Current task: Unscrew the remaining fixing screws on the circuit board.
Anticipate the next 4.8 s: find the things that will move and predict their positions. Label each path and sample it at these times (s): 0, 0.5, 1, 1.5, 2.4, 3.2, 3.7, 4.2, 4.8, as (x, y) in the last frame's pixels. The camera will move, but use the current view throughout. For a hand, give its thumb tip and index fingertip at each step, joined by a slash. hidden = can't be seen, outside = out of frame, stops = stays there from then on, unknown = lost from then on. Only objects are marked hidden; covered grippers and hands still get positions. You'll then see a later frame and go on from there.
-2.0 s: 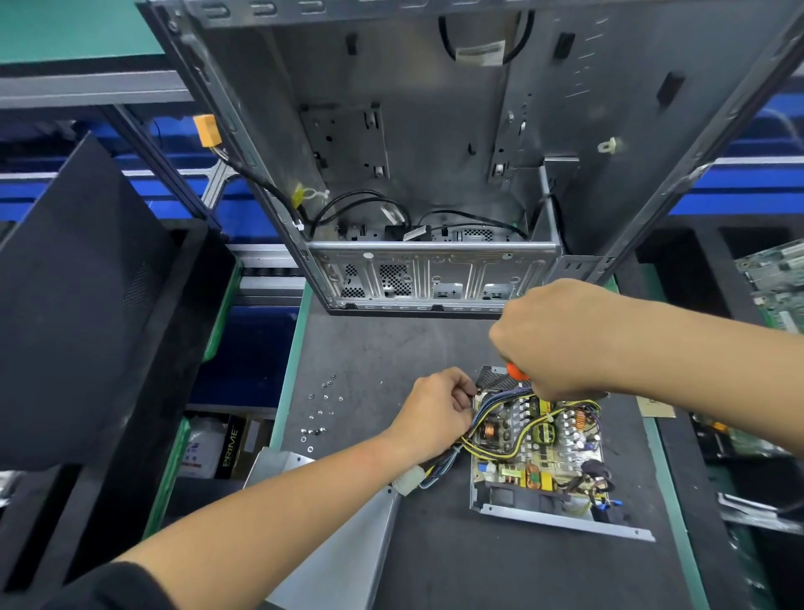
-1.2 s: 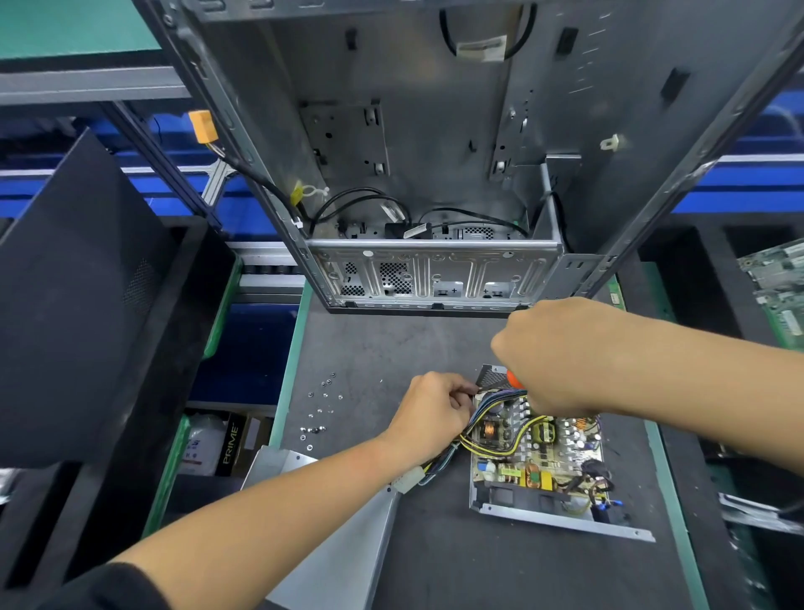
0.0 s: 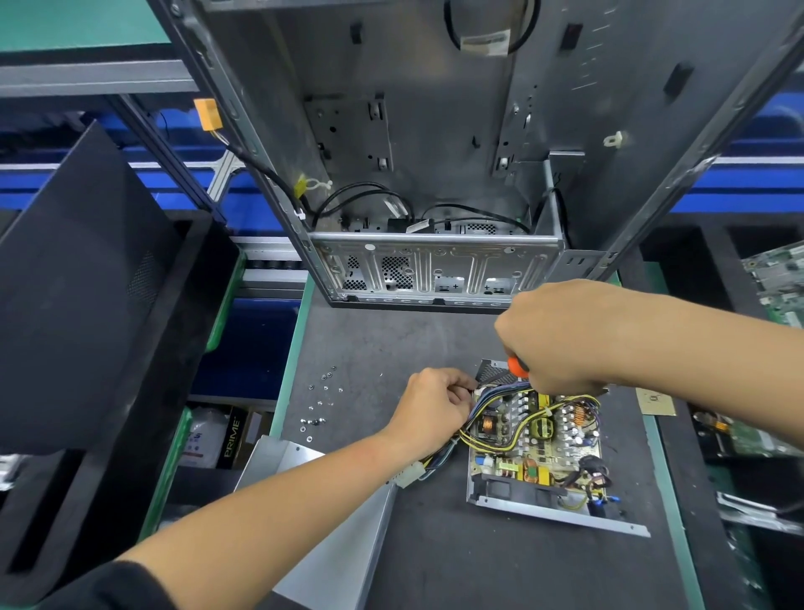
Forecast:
orange and black screwdriver: (516, 366) (510, 366) (504, 366) (490, 373) (491, 358) (487, 368) (486, 368) (478, 362) (469, 368)
left hand: (457, 393)/(477, 387) (449, 394)/(449, 401) (450, 393)/(477, 391) (449, 395)/(475, 394) (463, 409)/(462, 380) (457, 406)/(472, 387) (454, 407)/(474, 390) (457, 410)/(473, 390) (461, 408)/(473, 387)
right hand: (545, 348)/(553, 357) (492, 367)/(491, 359) (509, 348)/(519, 358) (481, 357)/(495, 357) (457, 327)/(505, 335) (485, 361)/(479, 345) (471, 360)/(464, 341) (450, 345)/(473, 329) (464, 362)/(462, 350)

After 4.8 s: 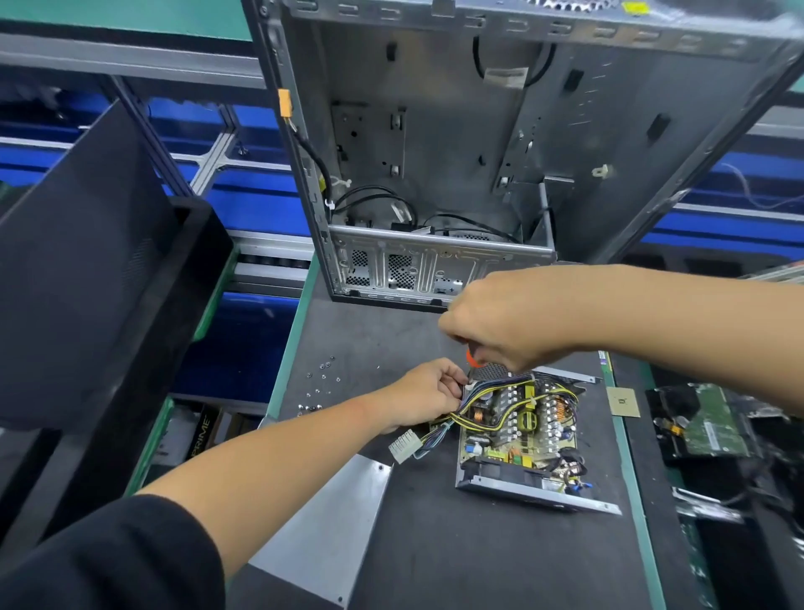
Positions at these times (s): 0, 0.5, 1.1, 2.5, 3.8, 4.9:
orange and black screwdriver: (474, 357) (476, 363) (481, 362) (482, 357) (479, 358) (494, 356)
right hand: (470, 351)/(468, 341) (455, 347)/(468, 335) (458, 345)/(466, 331) (458, 340)/(469, 330) (450, 330)/(468, 325) (471, 333)/(483, 320)

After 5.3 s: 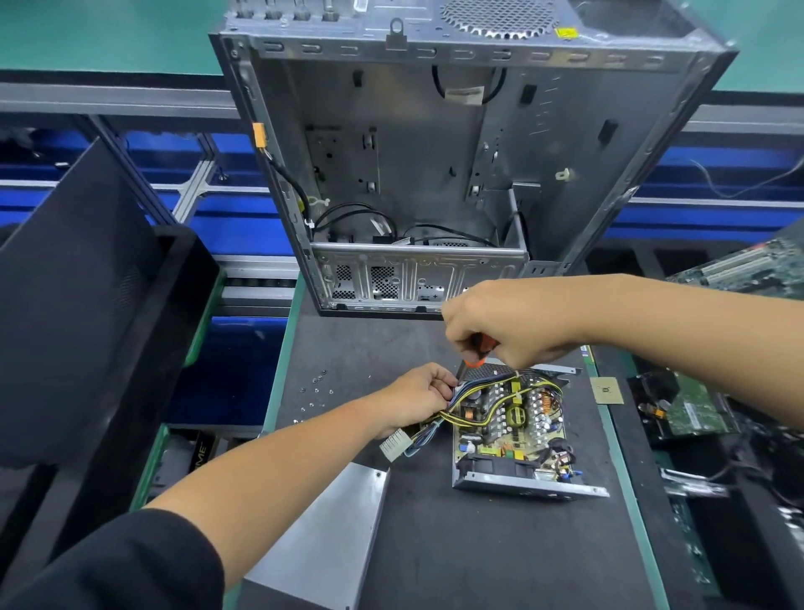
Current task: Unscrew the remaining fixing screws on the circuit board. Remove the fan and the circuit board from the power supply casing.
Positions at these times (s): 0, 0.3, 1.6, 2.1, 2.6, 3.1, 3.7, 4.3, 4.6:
orange and black screwdriver: (476, 355) (478, 352) (500, 349) (528, 345) (581, 367) (643, 434) (659, 388) (673, 347) (582, 411)
open power supply with circuit board: (513, 428) (513, 427) (514, 427) (523, 428) (534, 431) (537, 431) (537, 424) (537, 424) (514, 428)
left hand: (439, 403)/(456, 386) (441, 400)/(458, 385) (447, 401)/(455, 387) (469, 371)/(449, 376) (527, 488)/(535, 462) (528, 463)/(516, 458) (538, 458)/(518, 449) (521, 462)/(537, 468) (502, 464)/(529, 472)
right hand: (500, 345)/(479, 360) (513, 331)/(494, 354) (512, 342)/(500, 331) (529, 348)/(552, 327) (591, 368)/(611, 360) (656, 407)/(666, 413) (624, 416)/(644, 419) (693, 371)/(711, 378) (584, 429)/(599, 434)

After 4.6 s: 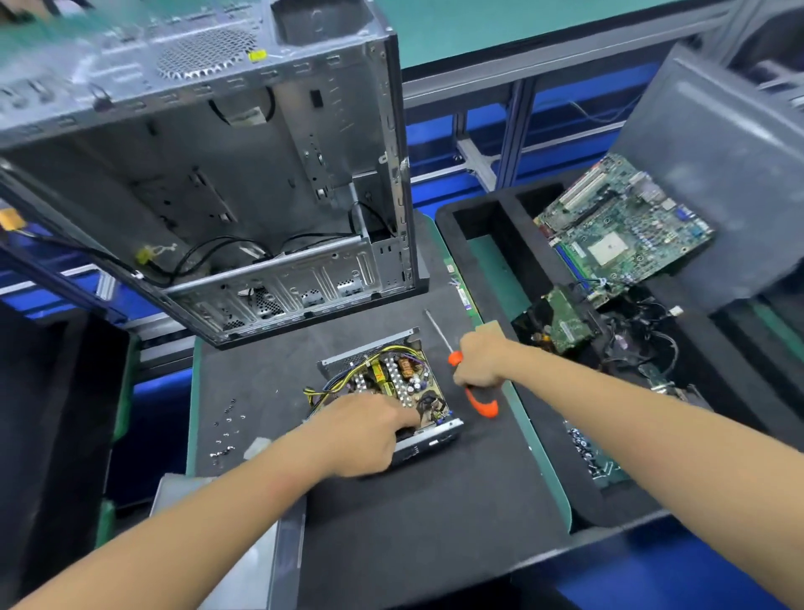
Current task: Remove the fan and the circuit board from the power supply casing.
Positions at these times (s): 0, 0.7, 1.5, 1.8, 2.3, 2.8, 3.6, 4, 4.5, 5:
open power supply with circuit board: (392, 395) (390, 407) stops
left hand: (384, 430)/(416, 428) (427, 408)/(454, 394) (405, 412)/(403, 416) (405, 413)/(400, 421) (393, 421)/(393, 425) (404, 419)/(382, 430) (398, 403)/(401, 403) (394, 397)/(392, 398) stops
right hand: (465, 375)/(473, 375) (450, 378)/(454, 358) (449, 389)/(441, 395) (427, 410)/(428, 410) (438, 409)/(449, 419) (441, 410)/(436, 416) (437, 403)/(437, 407) (431, 410)/(431, 409) (439, 405)/(438, 413) (433, 413)/(428, 414)

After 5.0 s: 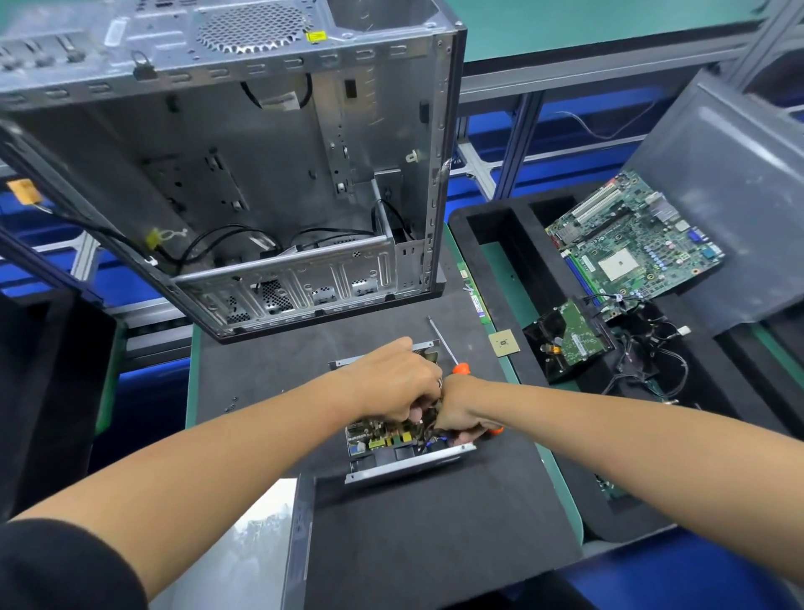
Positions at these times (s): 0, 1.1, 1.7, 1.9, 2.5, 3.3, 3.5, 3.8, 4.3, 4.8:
left hand: (414, 401)/(412, 403) (415, 402)/(412, 403) (418, 407)/(410, 402) (416, 406)/(412, 403) (417, 404)/(412, 401) (420, 404)/(419, 399) (412, 419)/(410, 410) (374, 457)/(355, 452) (368, 450)/(360, 460) (354, 440)/(351, 456)
right hand: (449, 422)/(444, 423) (448, 423)/(450, 428) (452, 420)/(449, 430) (450, 421)/(447, 430) (446, 422)/(452, 433) (446, 425)/(456, 427) (443, 418)/(452, 418) (394, 419)/(400, 422) (395, 428)/(394, 436) (388, 437)/(397, 434)

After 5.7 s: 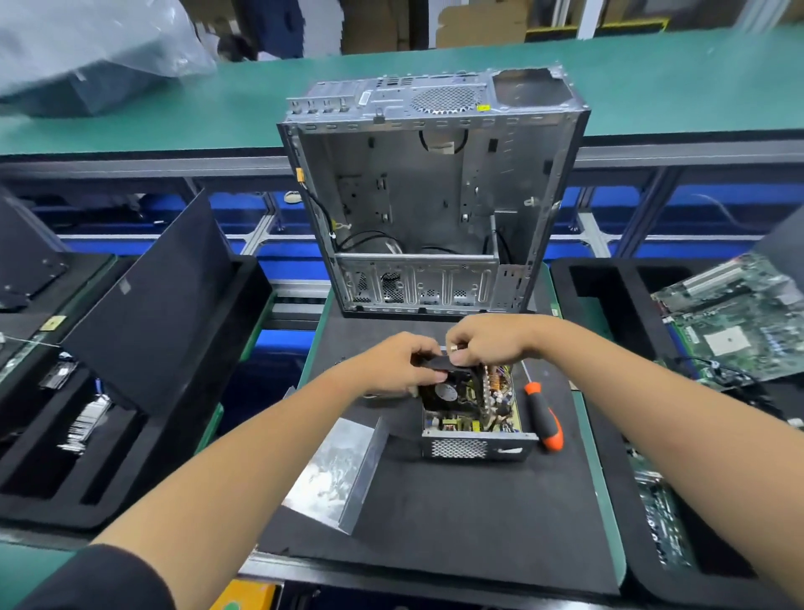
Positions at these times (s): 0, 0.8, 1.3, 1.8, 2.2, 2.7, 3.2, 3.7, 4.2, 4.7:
black cooling fan: (448, 389) (305, 440) (309, 471) (319, 476) stops
left hand: (443, 374)/(439, 367) (304, 411)/(299, 408) (306, 420)/(311, 420) (318, 422)/(321, 424) (376, 356)/(372, 362) (426, 355)/(416, 369) (423, 383)/(415, 397) (415, 373)/(419, 378) (424, 376)/(428, 375) (418, 380)/(428, 375)
right hand: (456, 355)/(465, 360) (311, 411)/(330, 412) (333, 437)/(335, 436) (331, 420)/(341, 425) (386, 346)/(397, 356) (454, 359)/(450, 366) (454, 380)/(437, 383) (455, 381)/(442, 382) stops

